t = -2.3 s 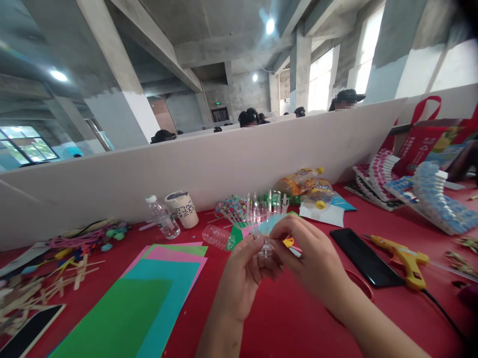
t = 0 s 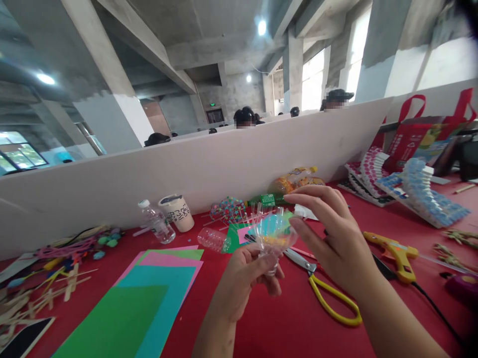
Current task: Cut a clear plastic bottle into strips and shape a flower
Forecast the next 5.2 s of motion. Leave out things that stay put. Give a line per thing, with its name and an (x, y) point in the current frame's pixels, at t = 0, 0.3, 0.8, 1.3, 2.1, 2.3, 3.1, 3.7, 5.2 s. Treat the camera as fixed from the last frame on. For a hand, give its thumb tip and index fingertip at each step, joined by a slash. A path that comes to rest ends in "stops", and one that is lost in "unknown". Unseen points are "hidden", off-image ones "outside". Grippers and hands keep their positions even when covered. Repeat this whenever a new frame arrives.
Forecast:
clear plastic bottle top cut into strips: (269, 244) (272, 244) (269, 242) (269, 239) (258, 238) (257, 236) (257, 237) (252, 237) (269, 242)
left hand: (275, 252)/(282, 257) (278, 254)/(282, 259) (272, 247)/(279, 255) (271, 248)/(281, 258) (261, 241)/(270, 250) (259, 239)/(267, 250) (264, 243)/(271, 249) (263, 242)/(262, 240) (271, 245)/(275, 253)
right hand: (297, 218)/(287, 202) (306, 217)/(289, 213) (298, 223)/(282, 212) (289, 230)/(288, 235) (269, 243)/(267, 248) (268, 241)/(264, 249) (273, 237)/(268, 226) (270, 243)/(264, 247) (299, 222)/(281, 207)

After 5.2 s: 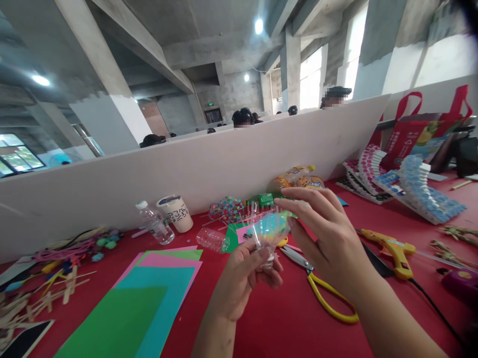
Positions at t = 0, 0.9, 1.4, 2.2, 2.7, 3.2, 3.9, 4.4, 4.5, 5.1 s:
clear plastic bottle top cut into strips: (265, 242) (258, 238) (255, 236) (252, 236) (247, 237) (265, 241) (265, 240) (258, 235) (255, 233) (252, 235)
left hand: (268, 245)/(272, 253) (259, 241)/(267, 248) (257, 241)/(263, 252) (260, 244)/(263, 247) (259, 243)/(259, 245) (270, 249)/(273, 253) (267, 243)/(275, 250) (259, 240)/(266, 256) (257, 239)/(261, 259) (255, 240)/(263, 258)
right hand: (295, 222)/(277, 206) (270, 242)/(266, 244) (266, 241)/(264, 249) (268, 241)/(261, 231) (263, 253)/(253, 260) (297, 218)/(286, 201) (295, 224)/(290, 227) (268, 243)/(267, 249) (266, 244)/(266, 255) (267, 248)/(258, 252)

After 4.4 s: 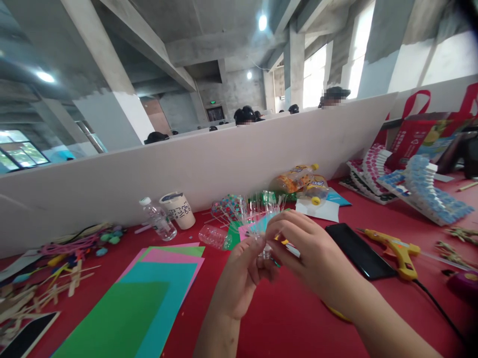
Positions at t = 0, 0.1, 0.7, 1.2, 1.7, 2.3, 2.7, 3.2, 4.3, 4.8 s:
clear plastic bottle top cut into strips: (263, 232) (259, 230) (256, 232) (258, 233) (265, 235) (271, 239) (270, 239) (265, 234) (255, 232) (259, 231)
left hand: (264, 237)/(270, 253) (261, 236)/(266, 255) (260, 237)/(267, 255) (263, 239)/(273, 245) (265, 238)/(276, 246) (269, 243)/(282, 253) (268, 243)/(280, 251) (262, 237)/(276, 245) (254, 237)/(263, 255) (261, 238)/(273, 245)
right hand: (273, 240)/(272, 246) (271, 240)/(271, 251) (272, 244)/(263, 249) (279, 237)/(274, 222) (287, 233)/(284, 234) (302, 213)/(289, 195) (302, 217)/(296, 212) (284, 239)/(281, 229) (269, 240)/(265, 245) (275, 235)/(277, 231)

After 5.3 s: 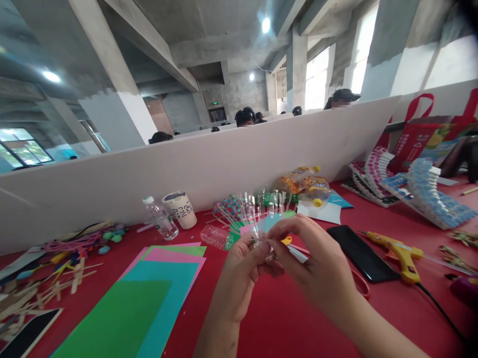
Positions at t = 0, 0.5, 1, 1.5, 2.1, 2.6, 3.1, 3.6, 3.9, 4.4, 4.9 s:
clear plastic bottle top cut into strips: (261, 233) (274, 237) (276, 237) (274, 235) (268, 232) (262, 230) (259, 232) (263, 233) (263, 234) (277, 238) (276, 239)
left hand: (269, 240)/(274, 239) (271, 242)/(282, 249) (275, 242)/(283, 250) (270, 239)/(279, 246) (267, 239)/(278, 246) (264, 237)/(274, 247) (261, 237)/(269, 252) (266, 241)/(275, 252) (271, 242)/(281, 251) stops
right hand: (278, 239)/(277, 242) (312, 211)/(299, 196) (315, 210)/(303, 207) (307, 219)/(307, 221) (284, 235)/(276, 224) (276, 241)/(273, 209) (275, 244)/(275, 213) (281, 242)/(286, 204) (284, 244)/(290, 206) (313, 210)/(299, 196) (306, 215)/(295, 201)

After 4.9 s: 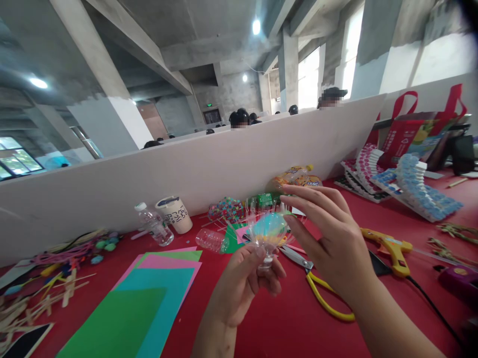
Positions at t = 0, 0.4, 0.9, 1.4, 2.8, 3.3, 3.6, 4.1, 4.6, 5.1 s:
clear plastic bottle top cut into strips: (266, 242) (263, 240) (247, 248) (242, 246) (251, 237) (250, 240) (250, 239) (263, 243) stops
left hand: (262, 244)/(274, 253) (262, 244)/(274, 253) (256, 250)/(256, 231) (254, 250)/(257, 240) (254, 243)/(262, 263) (260, 248)/(267, 251) (256, 246)/(264, 251) (259, 246)/(271, 256) (264, 247)/(277, 259) (262, 242)/(277, 254)
right hand: (291, 218)/(280, 204) (290, 224)/(284, 219) (286, 260)/(278, 266) (279, 267)/(271, 270) (263, 250)/(255, 256) (267, 246)/(258, 228) (268, 249)/(261, 236) (302, 211)/(286, 201) (297, 213)/(280, 208) (288, 218)/(276, 205)

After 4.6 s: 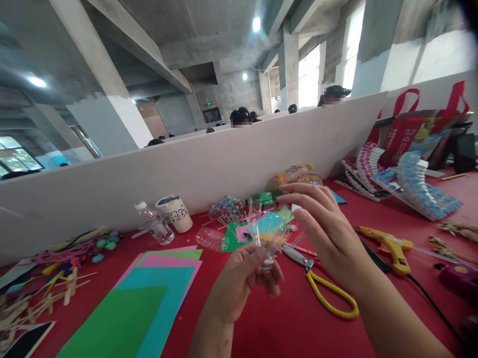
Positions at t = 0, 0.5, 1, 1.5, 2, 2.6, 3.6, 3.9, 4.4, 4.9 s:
left hand: (263, 245)/(276, 257) (261, 241)/(277, 252) (261, 241)/(275, 256) (266, 246)/(278, 258) (269, 247)/(279, 262) (268, 245)/(278, 258) (258, 238)/(275, 251) (256, 239)/(276, 252) (270, 244)/(295, 264) (265, 242)/(283, 258)
right hand: (297, 212)/(280, 207) (287, 217)/(276, 203) (293, 224)/(289, 230) (295, 213)/(287, 211) (307, 213)/(296, 213) (299, 221)/(287, 217) (289, 229)/(282, 233) (288, 234)/(279, 236) (290, 238)/(276, 238) (290, 234)/(284, 233)

